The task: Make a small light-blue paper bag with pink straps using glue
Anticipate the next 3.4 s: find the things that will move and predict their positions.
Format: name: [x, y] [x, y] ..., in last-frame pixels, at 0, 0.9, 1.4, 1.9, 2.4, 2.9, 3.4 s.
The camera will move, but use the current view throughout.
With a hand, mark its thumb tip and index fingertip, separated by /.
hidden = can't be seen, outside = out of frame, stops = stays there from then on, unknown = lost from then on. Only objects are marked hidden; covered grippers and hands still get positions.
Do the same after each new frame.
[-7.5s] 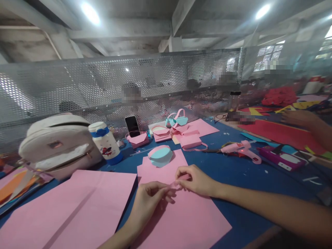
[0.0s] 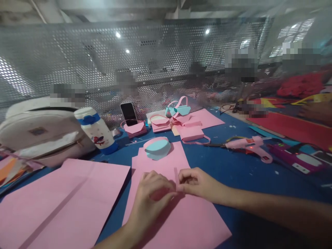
left hand: [179, 190]/[174, 197] [164, 207]/[173, 193] [166, 225]/[169, 194] [168, 226]/[172, 202] [168, 216]/[175, 195] [175, 210]/[177, 190] [176, 209]/[176, 188]
right hand: [174, 192]/[183, 189] [184, 199]/[191, 202] [185, 187]/[183, 191] [183, 183]/[184, 189] [179, 181]/[185, 185] [179, 181]/[183, 186] [189, 176]/[186, 180]

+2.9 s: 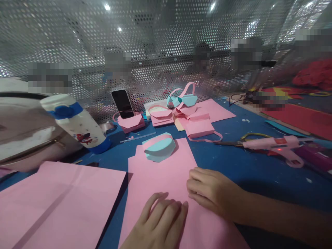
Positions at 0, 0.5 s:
right hand: [189, 193]/[195, 199] [201, 186]/[198, 191]

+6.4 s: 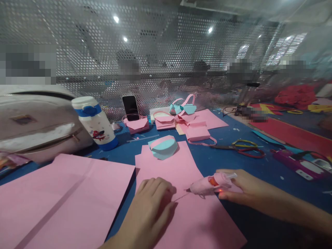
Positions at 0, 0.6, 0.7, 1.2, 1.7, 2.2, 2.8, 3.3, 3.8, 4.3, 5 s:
pink paper strip: [181, 196] [181, 189] [180, 189] [184, 186] [184, 184] [187, 185] [187, 186] [187, 186] [179, 185] [182, 183] [181, 180]
pink hot glue gun: [213, 184] [221, 184] [222, 183] [224, 178] [226, 180] [247, 149] [260, 155] stops
left hand: [172, 201]/[176, 197] [180, 193]/[181, 192] [181, 191]/[180, 193] [177, 184]/[180, 193] [179, 180]/[181, 189] [173, 180]/[176, 188] [173, 181]/[175, 189] [173, 180]/[174, 188] [169, 182]/[170, 190] [170, 177]/[171, 184] [172, 179]/[171, 188]
right hand: [217, 193]/[204, 186] [219, 193]/[205, 183] [219, 193]/[204, 184] [221, 188]/[205, 180] [222, 189]/[209, 183] [241, 158]/[236, 165] [256, 161]/[252, 162] [245, 177]/[235, 163] [188, 188]/[185, 184] [189, 183]/[187, 183] [187, 177]/[188, 179]

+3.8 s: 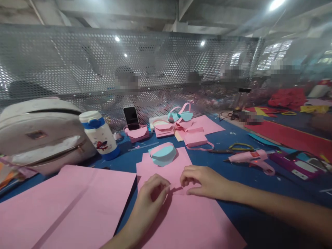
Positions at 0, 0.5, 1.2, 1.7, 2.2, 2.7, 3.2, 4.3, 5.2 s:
pink paper strip: [178, 190] [181, 188] [181, 185] [182, 194] [182, 195] [182, 197] [186, 198] stops
left hand: [169, 187]/[170, 194] [170, 182]/[170, 189] [171, 184]/[171, 193] [174, 189]/[174, 201] [176, 191]/[175, 202] [178, 191]/[177, 202] [179, 197]/[182, 204] [182, 200]/[185, 206] [177, 206]/[179, 210]
right hand: [188, 193]/[184, 189] [188, 188]/[186, 188] [186, 182]/[187, 184] [185, 194]/[189, 195] [185, 195]/[190, 196] [184, 198]/[189, 195] [184, 205]/[188, 198] [186, 204]/[186, 201] [188, 198]/[187, 195]

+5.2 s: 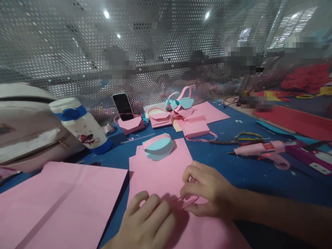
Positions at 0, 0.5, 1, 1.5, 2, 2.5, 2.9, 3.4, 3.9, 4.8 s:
pink paper strip: [184, 202] [180, 201] [183, 197] [178, 190] [177, 190] [176, 188] [176, 189] [175, 186] [175, 187] [166, 184]
left hand: [171, 213]/[173, 215] [177, 204]/[176, 211] [177, 198]/[175, 206] [167, 192]/[174, 194] [166, 191]/[165, 198] [164, 190]/[163, 197] [163, 190]/[164, 196] [162, 188]/[164, 194] [172, 195]/[170, 190] [170, 182]/[165, 196]
right hand: [184, 201]/[184, 198] [182, 199]/[183, 203] [182, 203]/[178, 194] [187, 185]/[186, 189] [186, 188]/[186, 191] [183, 200]/[179, 191] [183, 196]/[181, 195] [187, 192]/[187, 195] [183, 191]/[182, 193] [186, 188]/[186, 192]

